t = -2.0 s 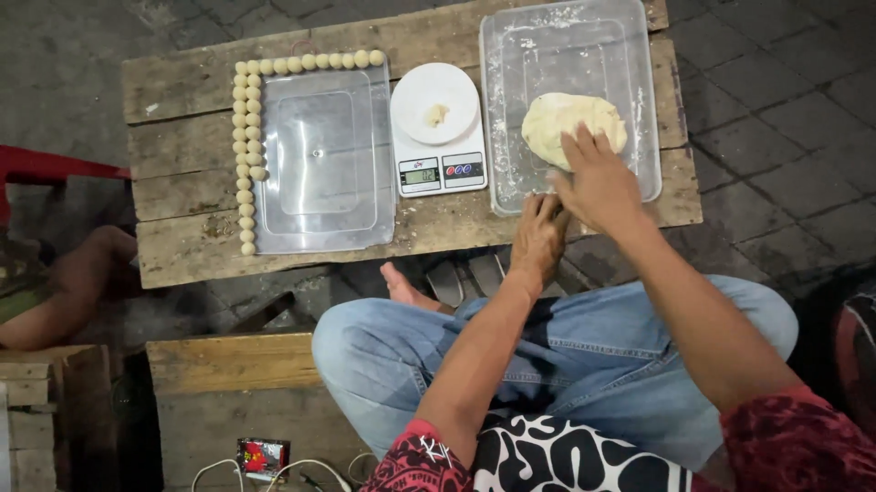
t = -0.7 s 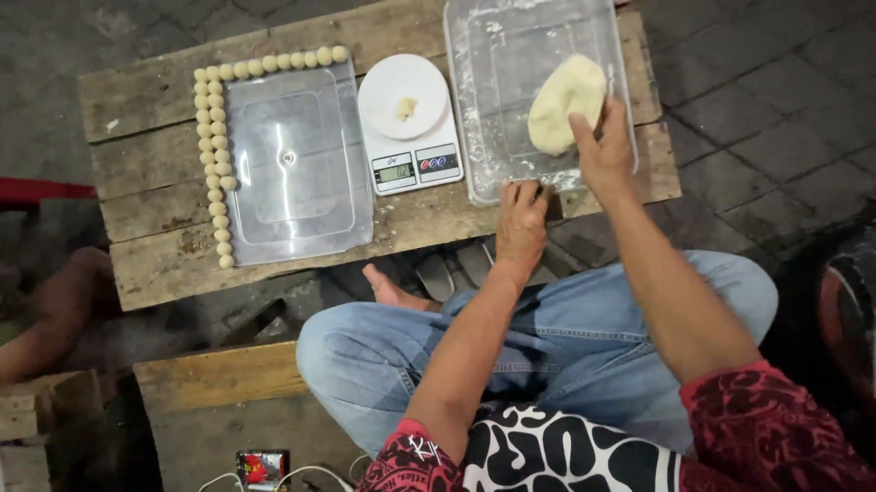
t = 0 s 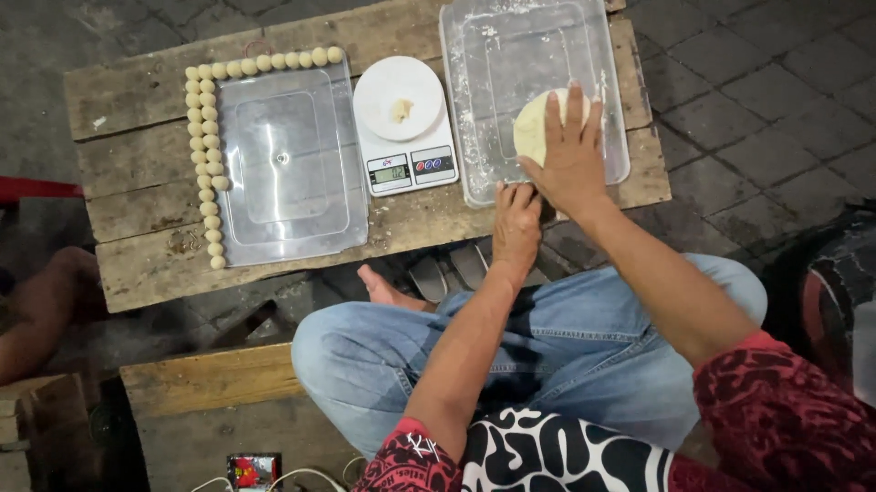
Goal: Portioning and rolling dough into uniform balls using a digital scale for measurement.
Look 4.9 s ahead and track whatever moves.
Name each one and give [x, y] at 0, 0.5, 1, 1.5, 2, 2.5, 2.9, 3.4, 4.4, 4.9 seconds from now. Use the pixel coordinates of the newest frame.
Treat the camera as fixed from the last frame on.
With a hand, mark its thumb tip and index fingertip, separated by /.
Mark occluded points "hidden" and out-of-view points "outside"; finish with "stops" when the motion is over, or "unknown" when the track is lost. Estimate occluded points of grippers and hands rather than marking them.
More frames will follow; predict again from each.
small dough portion: [401, 111] [401, 111] [401, 111] [401, 111] [401, 111] [415, 113] [505, 122] [521, 123] [511, 124] hidden
left hand: [540, 203]/[546, 190] [534, 220]/[537, 207] [532, 274]/[521, 274] [521, 263]/[515, 256] [410, 142]/[403, 127] [413, 104]/[405, 92] [489, 105]/[492, 85] [503, 92]/[492, 84] [506, 89]/[499, 86] [488, 86]/[504, 71]
right hand: [521, 158]/[554, 97] [537, 150]/[537, 112] [605, 165]/[605, 153] [596, 151]/[606, 146] [580, 81]/[574, 82] [530, 91]/[530, 92] [504, 111]/[511, 86] [532, 109]/[534, 98] [522, 96]/[527, 81] [498, 105]/[502, 94]

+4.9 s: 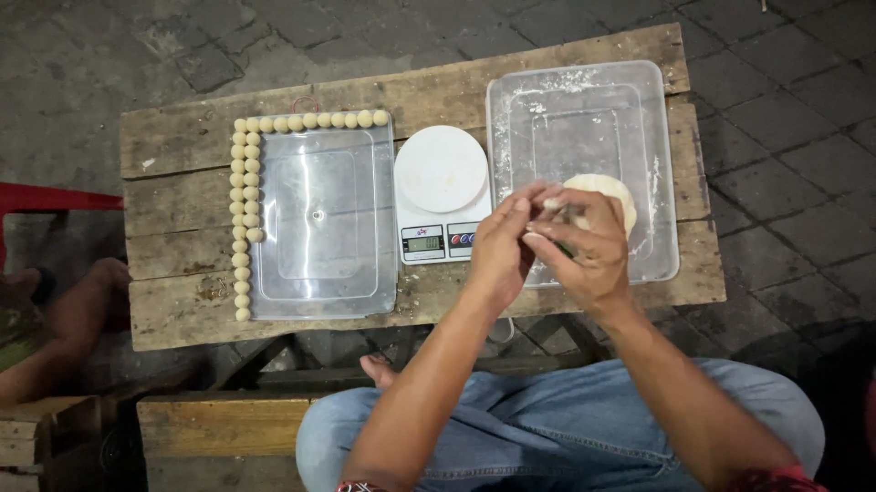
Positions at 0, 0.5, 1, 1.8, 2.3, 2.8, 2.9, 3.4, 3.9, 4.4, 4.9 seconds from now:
left hand: [521, 200]/[540, 181] [522, 217]/[572, 191] [565, 236]/[575, 223] [547, 209]/[587, 205] [496, 195]/[550, 162] [574, 256]/[581, 235] [552, 214]/[586, 210] [502, 204]/[555, 176] [571, 242]/[583, 238] [517, 204]/[556, 185] [528, 227]/[552, 199]
right hand: [531, 231]/[536, 222] [534, 312]/[536, 241] [549, 252]/[566, 182] [551, 278]/[553, 200] [515, 304]/[522, 235] [559, 251]/[562, 181] [553, 259]/[556, 181] [517, 306]/[513, 229] [559, 244]/[573, 178] [540, 271]/[540, 217] [511, 284]/[514, 216]

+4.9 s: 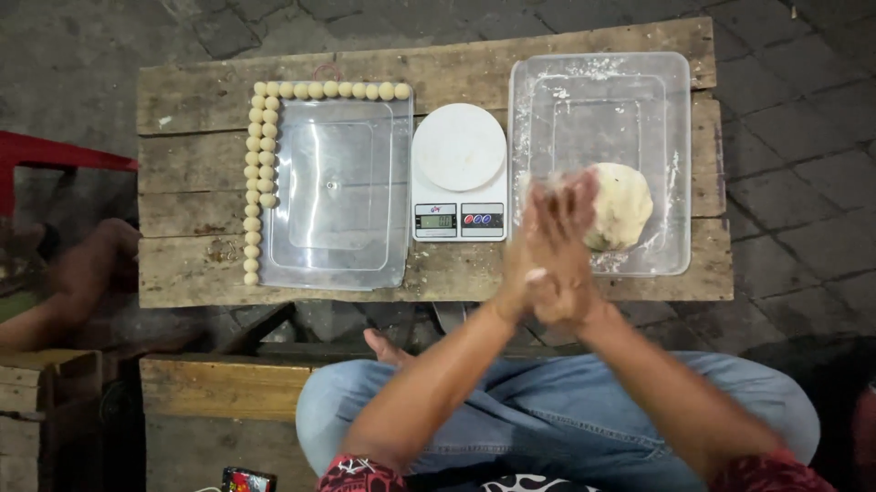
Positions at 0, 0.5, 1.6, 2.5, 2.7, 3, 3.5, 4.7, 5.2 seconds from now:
small dough portion: hidden hidden hidden hidden hidden [469, 156] [252, 193] hidden hidden
left hand: [545, 208]/[570, 183] [566, 219]/[588, 220] [553, 219]/[581, 208] [536, 204]/[549, 196] [536, 208]/[541, 199] [480, 167]/[479, 145] [249, 200]/[242, 186] [261, 198]/[239, 198] [262, 199]/[240, 201]
right hand: [527, 261]/[537, 192] [568, 227]/[572, 158] [528, 264]/[531, 187] [532, 261]/[521, 180] [548, 257]/[527, 181] [613, 220]/[606, 171] [625, 215]/[624, 198] [611, 223]/[614, 208] [613, 222]/[615, 206]

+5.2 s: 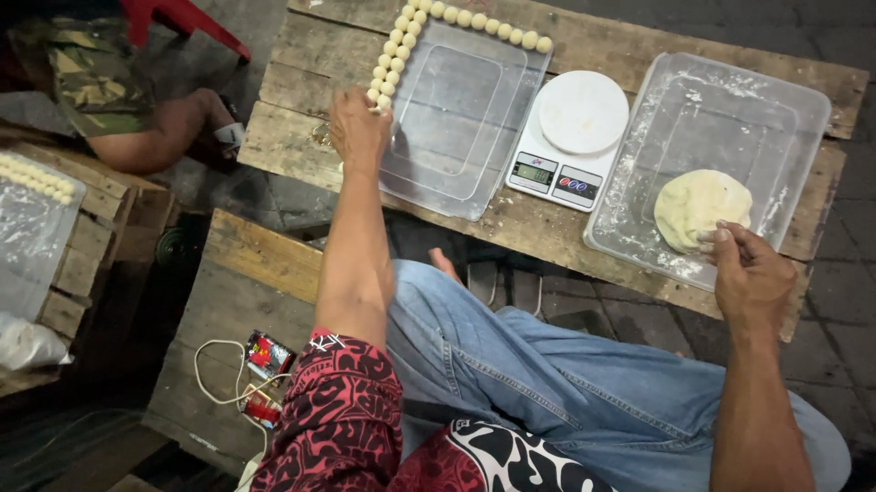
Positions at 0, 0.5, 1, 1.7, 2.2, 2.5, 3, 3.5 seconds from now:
large pale dough lump: [702, 210] [702, 210] [702, 210] [702, 210] [715, 210] [717, 209] [722, 211] [740, 212]
left hand: [384, 113]/[367, 106] [380, 116]/[371, 115] [498, 129]/[504, 124] [631, 273]/[630, 269] [659, 265]/[668, 258] [662, 270]/[678, 261] stops
right hand: [723, 239]/[728, 226] [724, 237]/[730, 225] [740, 235]/[751, 238] [727, 241]/[752, 225] [710, 244]/[733, 230] [716, 246]/[729, 232] [712, 251]/[730, 236] [744, 243]/[754, 234]

